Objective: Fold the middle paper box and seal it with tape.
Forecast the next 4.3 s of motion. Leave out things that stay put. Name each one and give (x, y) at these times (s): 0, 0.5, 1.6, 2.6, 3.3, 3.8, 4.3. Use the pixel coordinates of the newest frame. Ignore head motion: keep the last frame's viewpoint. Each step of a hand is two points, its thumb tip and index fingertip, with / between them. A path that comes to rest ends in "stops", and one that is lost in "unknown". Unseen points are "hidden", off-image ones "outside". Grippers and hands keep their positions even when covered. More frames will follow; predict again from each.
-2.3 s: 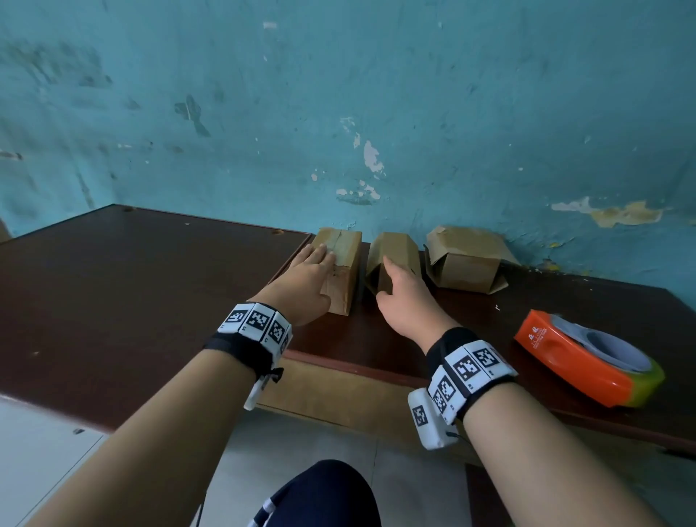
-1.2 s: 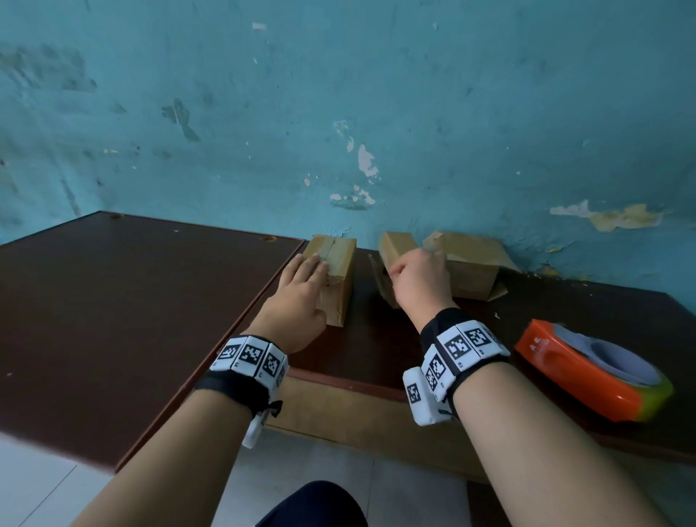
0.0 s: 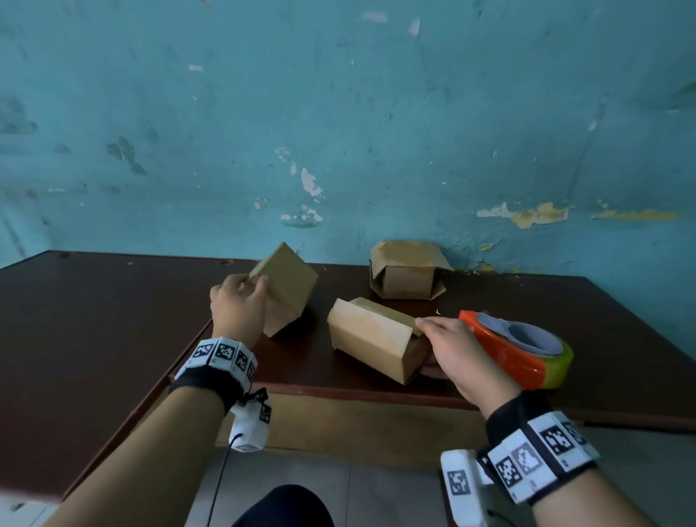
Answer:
taped brown cardboard box: (284, 287) (279, 298) stops
oblong brown cardboard box: (376, 339) (375, 337) (400, 350) (411, 358) (409, 358) (412, 365) (413, 367)
orange tape dispenser with tape roll: (519, 349) (519, 349) (519, 349) (501, 343) (451, 303) (435, 304) (427, 309)
left hand: (264, 277)/(251, 279) (250, 289)/(248, 308) (375, 331)/(377, 321) (376, 333)/(391, 324) stops
right hand: (417, 318)/(409, 319) (419, 325)/(408, 320) (430, 324)/(435, 304) (510, 337)/(531, 337) (471, 291)/(467, 282) (459, 273)/(448, 278) (400, 279)/(420, 297)

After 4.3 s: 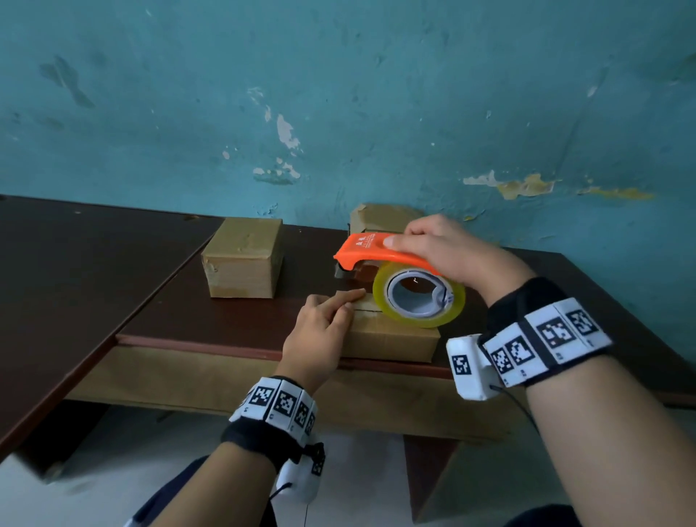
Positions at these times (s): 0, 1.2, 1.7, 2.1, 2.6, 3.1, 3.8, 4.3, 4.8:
orange tape dispenser with tape roll: (406, 275) (392, 280) (377, 284) (372, 283) (375, 284) (375, 282) (374, 284) (377, 285) (396, 284)
left hand: (345, 300)/(364, 288) (328, 294)/(342, 316) (323, 308)/(327, 320) (315, 317)/(315, 302) (314, 322)/(316, 317) (328, 328)/(323, 336) (353, 354)/(346, 313) (360, 349)/(348, 291) (363, 351)/(358, 322)
right hand: (379, 238)/(399, 260) (375, 235)/(394, 259) (351, 244)/(379, 261) (342, 247)/(375, 259) (344, 252)/(378, 264) (345, 247)/(380, 260) (344, 249)/(376, 263) (360, 245)/(368, 249) (394, 238)/(386, 239)

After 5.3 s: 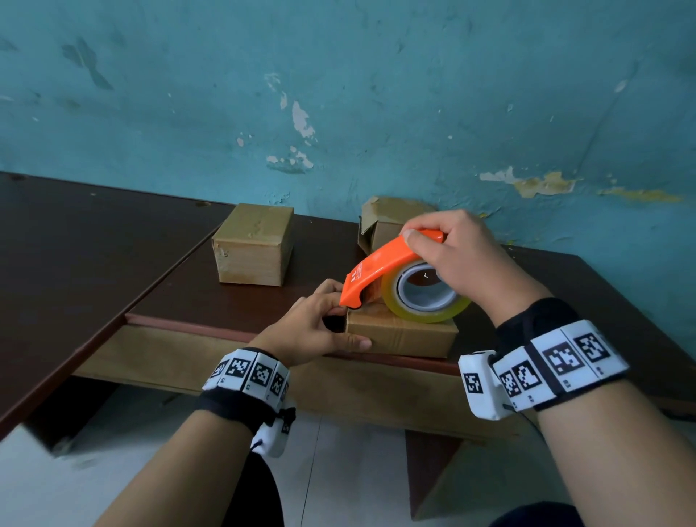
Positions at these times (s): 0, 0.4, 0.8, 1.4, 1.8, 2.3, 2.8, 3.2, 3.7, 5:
left hand: (372, 343)/(369, 320) (339, 305)/(363, 310) (339, 306)/(356, 305) (349, 294)/(362, 282) (346, 294)/(350, 297) (340, 318)/(357, 307) (342, 340)/(347, 328) (370, 333)/(369, 313) (371, 327)/(370, 304) (369, 332)/(366, 307)

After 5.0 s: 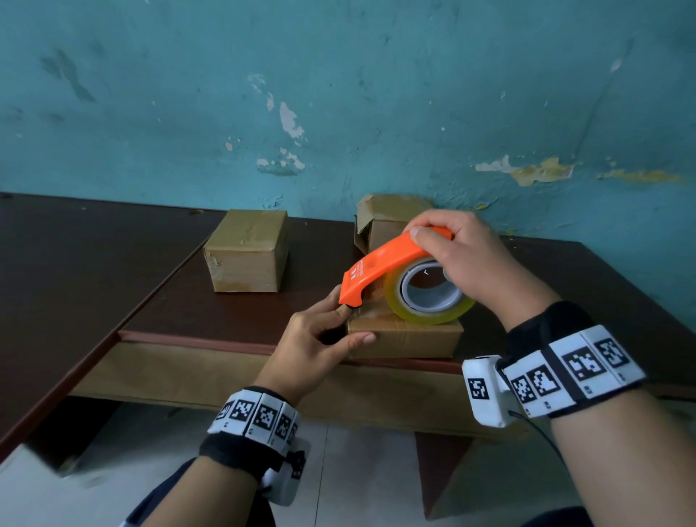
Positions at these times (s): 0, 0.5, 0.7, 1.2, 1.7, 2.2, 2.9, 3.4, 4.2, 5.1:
orange tape dispenser with tape roll: (410, 276) (414, 276) (413, 280) (431, 274) (480, 293) (475, 302) (476, 302) (476, 304) (476, 302) (483, 304)
left hand: (369, 335)/(366, 309) (370, 334)/(368, 314) (373, 336)/(374, 339) (371, 332)/(363, 297) (369, 336)/(359, 300) (408, 348)/(360, 306) (444, 356)/(405, 293) (448, 350)/(412, 292) (445, 348)/(410, 293) (442, 346)/(410, 292)
right hand: (410, 226)/(400, 239) (409, 232)/(394, 220) (428, 279)/(395, 240) (474, 264)/(437, 225) (525, 294)/(500, 248) (517, 305)/(492, 262) (513, 306)/(493, 267) (519, 306)/(495, 266) (524, 301)/(507, 257) (523, 309)/(506, 263)

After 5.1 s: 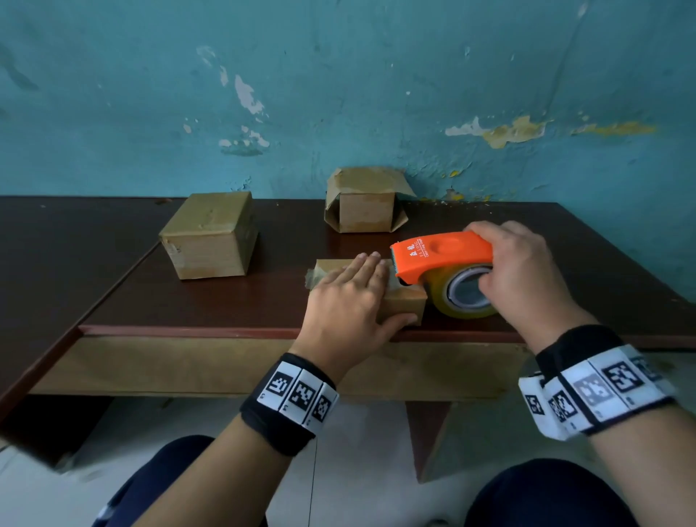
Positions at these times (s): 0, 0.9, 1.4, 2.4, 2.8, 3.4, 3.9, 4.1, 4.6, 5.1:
oblong brown cardboard box: (369, 293) (371, 291) (365, 290) (354, 286) stops
orange tape dispenser with tape roll: (450, 269) (491, 270) (479, 274) (459, 265) (459, 278) (453, 285) (455, 291) (480, 288) (454, 279) (463, 275)
left hand: (408, 315)/(376, 264) (408, 315)/(377, 267) (402, 314)/(374, 263) (396, 315)/(370, 263) (396, 315)/(370, 262) (395, 313)/(367, 261) (388, 303)/(366, 257) (388, 303)/(366, 258) (389, 303)/(366, 260) (376, 287)/(370, 259)
right hand: (489, 271)/(471, 226) (539, 262)/(510, 214) (520, 254)/(484, 225) (490, 235)/(467, 223) (488, 260)/(467, 246) (469, 257)/(440, 245) (459, 258)/(446, 268) (496, 262)/(477, 270) (457, 279)/(483, 274) (399, 259)/(393, 228)

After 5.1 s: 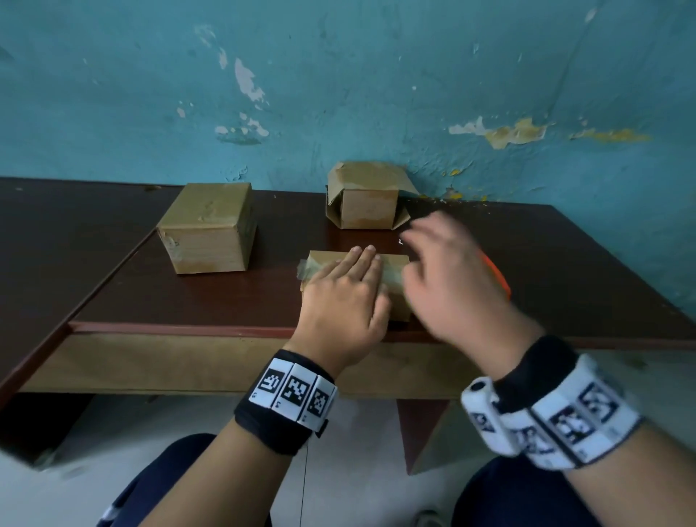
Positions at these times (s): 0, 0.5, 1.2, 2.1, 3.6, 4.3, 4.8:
orange tape dispenser with tape roll: (496, 275) (496, 275) (496, 275) (496, 275) (496, 275) (496, 275) (480, 272)
left hand: (386, 288)/(377, 258) (348, 285)/(355, 270) (307, 272)/(300, 252) (305, 260)/(316, 279) (324, 313)/(285, 245) (324, 304)/(325, 251) (333, 307)/(329, 262)
right hand: (411, 261)/(404, 229) (383, 302)/(374, 248) (397, 306)/(410, 257) (402, 312)/(413, 264) (402, 298)/(410, 284) (397, 301)/(415, 292) (471, 277)/(467, 264)

